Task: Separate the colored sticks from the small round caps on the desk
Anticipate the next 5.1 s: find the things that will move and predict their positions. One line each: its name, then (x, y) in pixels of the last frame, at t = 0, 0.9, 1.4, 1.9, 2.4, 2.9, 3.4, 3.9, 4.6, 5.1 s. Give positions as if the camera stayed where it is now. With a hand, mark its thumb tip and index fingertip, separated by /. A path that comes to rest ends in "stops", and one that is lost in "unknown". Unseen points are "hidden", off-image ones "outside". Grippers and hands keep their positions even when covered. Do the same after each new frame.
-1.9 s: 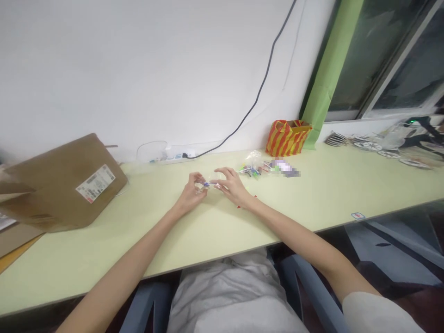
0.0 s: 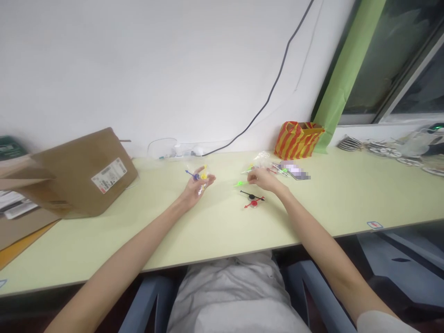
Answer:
clear plastic bag with colored sticks: (203, 179) (209, 182) (213, 186) (211, 181) (199, 180) (210, 183) (210, 184) (212, 184) (211, 181) (214, 183)
blue stick with round cap: (196, 177) (206, 187) (212, 193) (210, 188) (192, 177) (209, 188) stops
green stick with round cap: (241, 183) (224, 173) (214, 182) (210, 183) (196, 176) (209, 185) (209, 185) (210, 186) (209, 184) (211, 187)
black stick with round cap: (252, 197) (252, 197) (252, 197) (252, 197) (252, 197) (239, 175) (228, 174) (214, 183) (211, 181) (214, 184)
red stick with round cap: (254, 203) (254, 203) (254, 203) (254, 203) (254, 203) (254, 203) (254, 203) (254, 203) (252, 200) (236, 168)
left hand: (209, 180)/(206, 166) (212, 191)/(211, 173) (215, 194)/(215, 178) (211, 191)/(211, 172) (205, 177)/(198, 165) (213, 191)/(214, 170) (210, 192)/(215, 170) (213, 191)/(214, 170) (210, 189)/(212, 168) (212, 192)/(216, 170)
right hand: (252, 183)/(251, 185) (237, 173)/(233, 179) (224, 186)/(223, 192) (229, 182)/(224, 185) (247, 194)/(250, 194) (241, 171)/(244, 172) (232, 175)/(232, 177) (225, 187)/(218, 179) (258, 202)/(260, 199) (246, 166)/(245, 168)

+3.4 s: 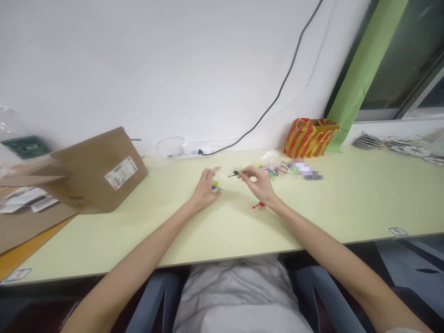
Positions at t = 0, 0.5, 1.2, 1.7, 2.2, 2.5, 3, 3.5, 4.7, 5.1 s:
clear plastic bag with colored sticks: (217, 182) (219, 183) (218, 180) (221, 182) (225, 187) (218, 180) (238, 185) (229, 189) stops
blue stick with round cap: (216, 188) (216, 188) (215, 185) (217, 188) (222, 192) (215, 186) (224, 190) (233, 194) (238, 192) (237, 194)
green stick with round cap: (216, 184) (216, 184) (215, 183) (218, 185) (223, 190) (216, 183) hidden hidden (233, 193) (231, 195)
black stick with round cap: (236, 173) (222, 182) (218, 180) (221, 183) (227, 187) (220, 180) (224, 184) (229, 189) stops
red stick with round cap: (261, 204) (261, 204) (260, 200) (244, 167) (228, 183) (217, 178) (220, 185) (223, 193) (227, 192) (227, 192)
left hand: (217, 191)/(222, 169) (219, 190)/(221, 169) (217, 188)/(219, 167) (219, 190)/(223, 168) (228, 194)/(231, 172) (224, 185)/(219, 166) (239, 200)/(237, 175) (226, 179)/(232, 173) (231, 183)/(224, 173) (226, 177)/(223, 178)
right hand: (240, 174)/(239, 176) (233, 186)/(225, 178) (267, 202)/(269, 199) (254, 165)/(253, 167) (237, 178)/(235, 181) (235, 180)/(234, 174) (241, 171)/(237, 170) (235, 178)/(235, 176) (239, 177)/(240, 177) (239, 177)/(242, 178)

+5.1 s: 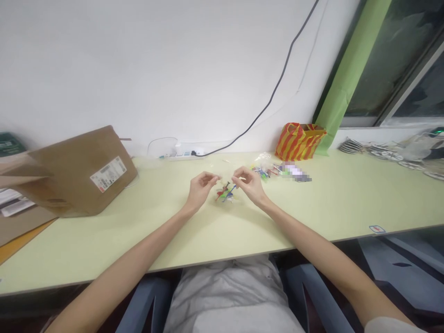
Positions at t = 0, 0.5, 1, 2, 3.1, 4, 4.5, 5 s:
clear plastic bag with colored sticks: (225, 191) (225, 195) (222, 202) (227, 209) (228, 205) (226, 198) (267, 166) (261, 168)
blue stick with round cap: (230, 195) (229, 198) (227, 206) (234, 211) (236, 205) (231, 198) hidden hidden
green stick with round cap: (224, 196) (222, 201) (220, 209) (225, 215) (228, 210) (225, 202) hidden hidden
black stick with round cap: (225, 189) (225, 193) (224, 199) (228, 206) (231, 202) hidden hidden hidden
red stick with round cap: (220, 193) (218, 197) (216, 204) (220, 212) (223, 207) (220, 200) hidden hidden
left hand: (219, 178)/(217, 180) (222, 181)/(221, 176) (219, 180)/(221, 180) (225, 188)/(224, 183) (225, 188)/(222, 191) (215, 181)/(215, 183) (219, 185)/(218, 189) (220, 186)/(219, 189)
right hand: (232, 178)/(235, 180) (231, 179)/(233, 181) (233, 182)/(229, 181) (226, 186)/(228, 180) (230, 186)/(230, 189) (227, 186)/(227, 188) (276, 160)/(279, 158) unknown

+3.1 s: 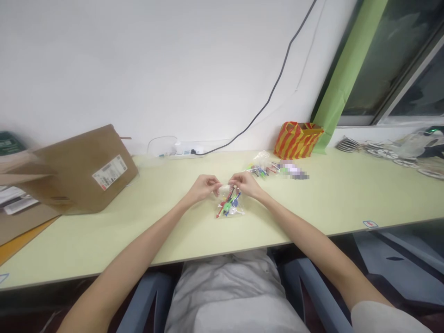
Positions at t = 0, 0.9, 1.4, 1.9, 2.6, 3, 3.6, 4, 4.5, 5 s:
clear plastic bag with colored sticks: (228, 203) (225, 195) (265, 165) (259, 166) stops
left hand: (224, 186)/(221, 189) (214, 179)/(214, 181) (219, 183)/(218, 186) (219, 184)/(218, 187) (220, 184)/(219, 187) (220, 185)/(220, 188) (214, 191)/(218, 192) (211, 192)/(216, 191) stops
right hand: (229, 184)/(229, 187) (227, 184)/(226, 186) (274, 159)/(277, 157) unknown

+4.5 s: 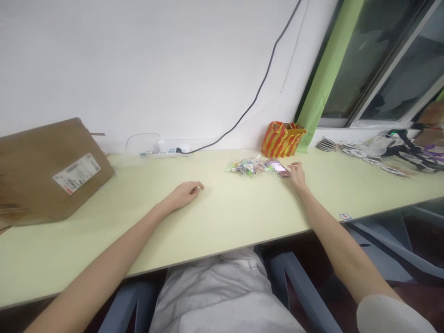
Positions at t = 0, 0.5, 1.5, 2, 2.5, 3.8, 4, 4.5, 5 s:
clear plastic bag: hidden hidden hidden (241, 168) (241, 163) (221, 173) (220, 172) (233, 169) (216, 173)
yellow round cap: hidden hidden hidden hidden hidden (225, 171) (224, 172) (221, 177) (223, 183)
bunch of colored sticks with caps: hidden hidden hidden hidden (238, 167) (211, 176) stops
left hand: (198, 192)/(203, 191) (198, 192)/(203, 190) (187, 190)/(185, 192) (189, 196)/(190, 199) (191, 198)/(192, 201) (196, 190)/(201, 183) (196, 190)/(201, 183) (197, 191)/(203, 184) (202, 182)/(204, 186)
right hand: (292, 167)/(291, 165) (292, 169)/(292, 165) (266, 163)/(264, 160) (244, 169)/(242, 164) (243, 163)/(240, 159) (227, 164)/(227, 171) (228, 161)/(225, 165) (248, 151)/(243, 153) (231, 164)/(235, 167)

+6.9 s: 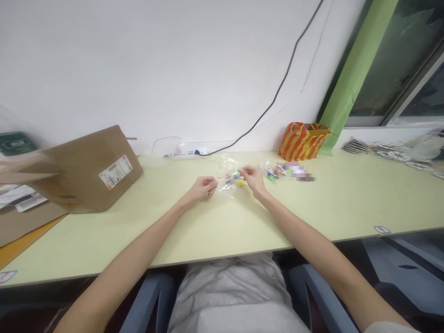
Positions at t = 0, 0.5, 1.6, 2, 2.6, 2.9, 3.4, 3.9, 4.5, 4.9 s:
clear plastic bag: (228, 183) (198, 174) hidden hidden hidden hidden hidden hidden hidden hidden
yellow round cap: (240, 183) (240, 183) (226, 188) (226, 186) (228, 191) (226, 193) (230, 194) (232, 202) stops
thin yellow stick: hidden (237, 183) (229, 180) (229, 183) (232, 195) (242, 192) (240, 182) (233, 187) (229, 194) (228, 194)
left hand: (219, 183)/(215, 190) (193, 176)/(189, 170) (226, 192)/(229, 185) (226, 191)/(227, 187) (228, 194)/(229, 194) (226, 197)/(227, 195) (231, 198)/(233, 195) (234, 206)/(230, 205) (224, 191)/(225, 192) (224, 196)/(225, 198)
right hand: (238, 169)/(239, 172) (244, 176)/(243, 171) (227, 185)/(229, 185) (225, 183)/(229, 186) (226, 188)/(230, 192) (232, 186)/(236, 189) (236, 179)/(238, 181) (235, 185)/(230, 186) (233, 191)/(231, 191) (233, 193)/(232, 195)

